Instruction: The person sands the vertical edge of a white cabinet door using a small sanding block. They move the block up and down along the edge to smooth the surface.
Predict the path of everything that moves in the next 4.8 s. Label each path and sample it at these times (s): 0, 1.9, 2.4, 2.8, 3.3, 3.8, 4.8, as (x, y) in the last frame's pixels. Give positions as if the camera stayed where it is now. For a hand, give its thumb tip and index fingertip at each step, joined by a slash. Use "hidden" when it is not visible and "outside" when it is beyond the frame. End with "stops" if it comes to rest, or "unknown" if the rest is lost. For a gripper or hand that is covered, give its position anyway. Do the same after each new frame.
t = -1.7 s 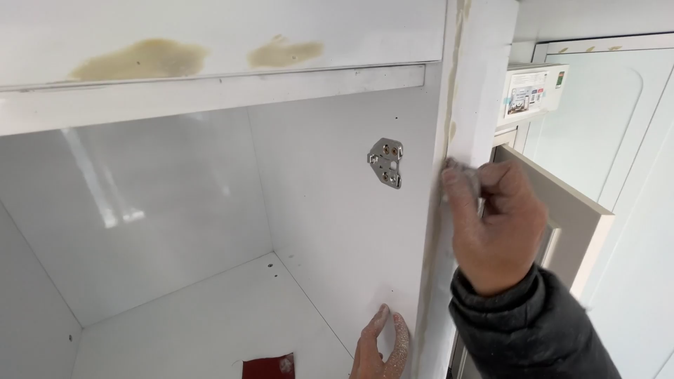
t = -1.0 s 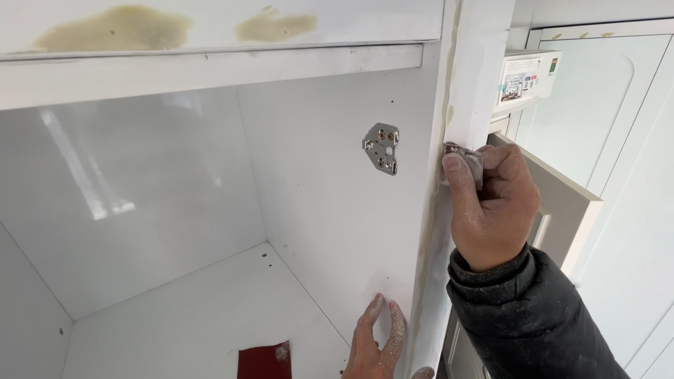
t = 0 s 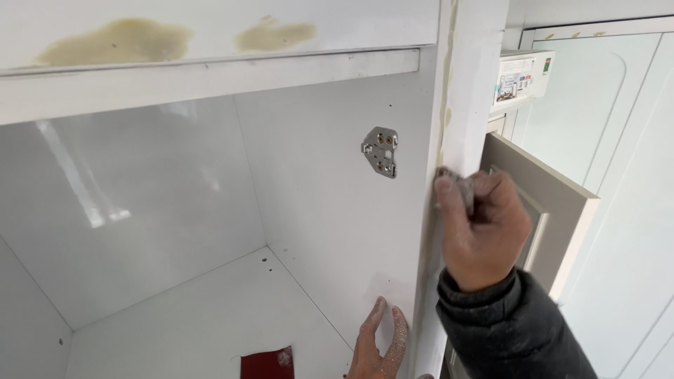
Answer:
small folded sandpaper pad: (458, 186) (492, 81) (470, 147) (454, 213) (462, 149) (476, 137) outside
right hand: (447, 180)/(467, 215) (481, 68)/(516, 117) (461, 134)/(490, 171) (442, 209)/(467, 239) (451, 137)/(481, 177) (465, 125)/(478, 148) outside

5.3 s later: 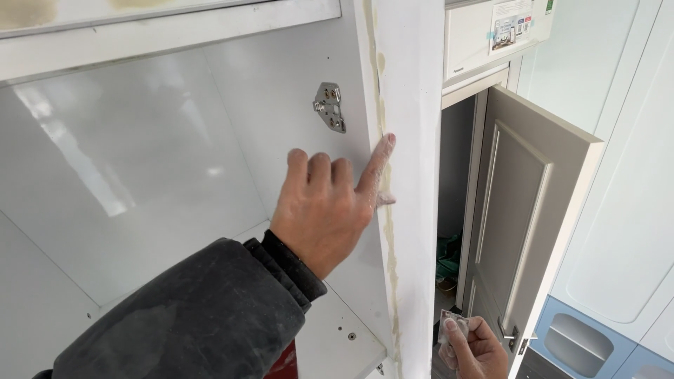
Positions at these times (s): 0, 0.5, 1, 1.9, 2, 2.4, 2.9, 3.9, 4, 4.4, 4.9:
small folded sandpaper pad: (455, 325) (448, 211) (396, 156) (400, 153) (398, 161) (387, 166) (388, 137) (381, 165) (382, 164) (388, 148) (397, 173)
left hand: (388, 196)/(393, 134) (396, 245)/(364, 194) (405, 283)/(361, 243) (406, 301)/(363, 253) (407, 301)/(363, 253) (406, 301)/(361, 255) (416, 308)/(359, 255) (411, 308)/(363, 258) (411, 305)/(364, 258) (410, 307)/(362, 259) (359, 326)/(371, 259)
right hand: (449, 320)/(458, 338) (441, 214)/(447, 211) (384, 156)/(403, 171) (396, 158)/(407, 159) (391, 166)/(395, 175) (378, 164)/(389, 182) (379, 147)/(383, 157) (376, 167)/(386, 185) (379, 164)/(387, 184) (381, 153)/(386, 168) (387, 176)/(397, 185)

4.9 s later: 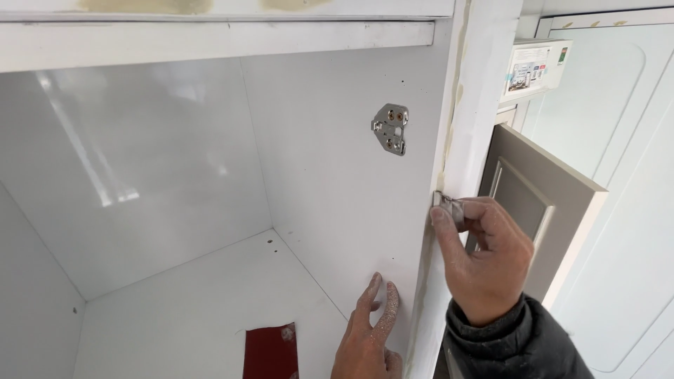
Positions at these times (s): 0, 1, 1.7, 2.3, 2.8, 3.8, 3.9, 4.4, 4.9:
small folded sandpaper pad: (450, 207) (458, 175) (458, 166) (454, 198) (459, 144) (446, 195) (457, 147) (455, 140) (445, 225)
left hand: (376, 357)/(396, 288) (360, 345)/(394, 292) (382, 346)/(393, 291) (357, 338)/(394, 291) (359, 341)/(394, 293) (363, 334)/(392, 291) (369, 338)/(391, 289) (360, 349)/(389, 287) (363, 353)/(394, 291)
right hand: (439, 209)/(448, 219) (447, 174)/(451, 192) (452, 163)/(467, 196) (448, 197)/(456, 219) (448, 145)/(458, 159) (435, 198)/(457, 225) (450, 151)/(475, 180) (450, 141)/(476, 174) (439, 224)/(458, 253)

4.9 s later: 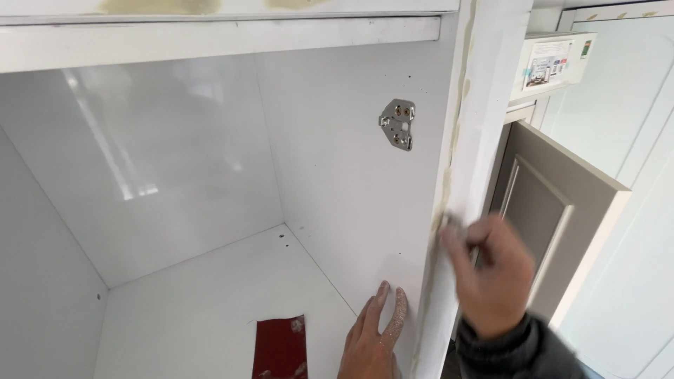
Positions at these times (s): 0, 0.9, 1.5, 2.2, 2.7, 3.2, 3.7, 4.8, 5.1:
small folded sandpaper pad: (455, 228) (455, 201) (451, 240) (442, 254) (449, 230) (446, 252) (438, 302) stops
right hand: (449, 227)/(467, 257) (445, 203)/(461, 226) (440, 244)/(447, 257) (434, 253)/(443, 272) (440, 227)/(448, 246) (438, 251)/(449, 273) (430, 301)/(444, 321) (422, 306)/(435, 322) (426, 304)/(440, 330)

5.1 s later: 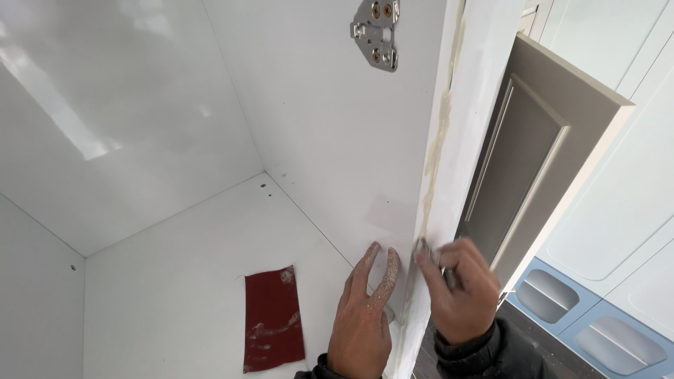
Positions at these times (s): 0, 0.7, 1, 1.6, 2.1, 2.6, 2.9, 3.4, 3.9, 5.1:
small folded sandpaper pad: (429, 253) (431, 246) (427, 229) (468, 294) (454, 285) (438, 211) (430, 219) (438, 208) (429, 216) (429, 224)
left hand: (367, 308)/(396, 253) (376, 305)/(393, 252) (373, 266)/(371, 236) (418, 220)/(399, 227) (422, 222)/(393, 224) (405, 289)/(383, 253) (404, 289)/(380, 254) (404, 293)/(381, 257) (405, 293)/(378, 255) (415, 296)/(385, 258)
right hand: (419, 251)/(434, 277) (421, 245)/(437, 266) (419, 229)/(431, 246) (462, 299)/(469, 312) (449, 293)/(447, 295) (434, 215)/(437, 224) (424, 221)/(422, 228) (433, 212)/(435, 218) (424, 220)/(426, 223) (426, 229)/(426, 233)

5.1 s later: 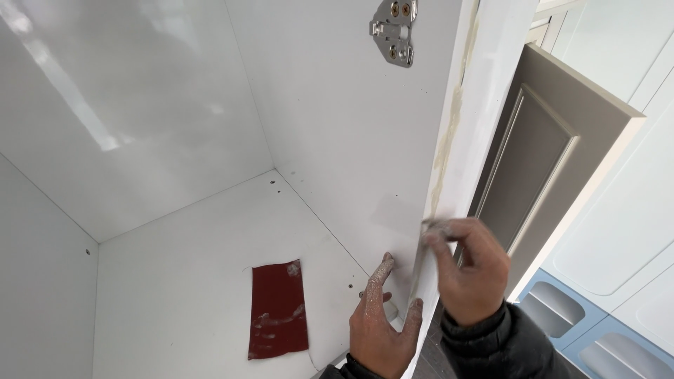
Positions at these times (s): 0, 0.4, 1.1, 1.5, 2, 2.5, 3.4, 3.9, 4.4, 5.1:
small folded sandpaper pad: (435, 228) (456, 219) (445, 224) (447, 221) (441, 225) (455, 204) (440, 205) (463, 183) (439, 202) (461, 193)
left hand: (418, 300)/(389, 261) (419, 307)/(389, 261) (418, 305)/(387, 267) (417, 306)/(393, 282) (420, 308)/(394, 285) (419, 308)/(394, 292) (422, 309)/(397, 294) (420, 310)/(396, 294) (420, 308)/(395, 291) (422, 308)/(401, 287)
right hand: (432, 233)/(431, 237) (443, 228)/(446, 232) (443, 226)/(442, 237) (447, 225)/(444, 235) (439, 225)/(440, 236) (448, 207)/(453, 214) (435, 206)/(439, 214) (456, 185)/(463, 192) (432, 204)/(437, 211) (457, 195)/(462, 204)

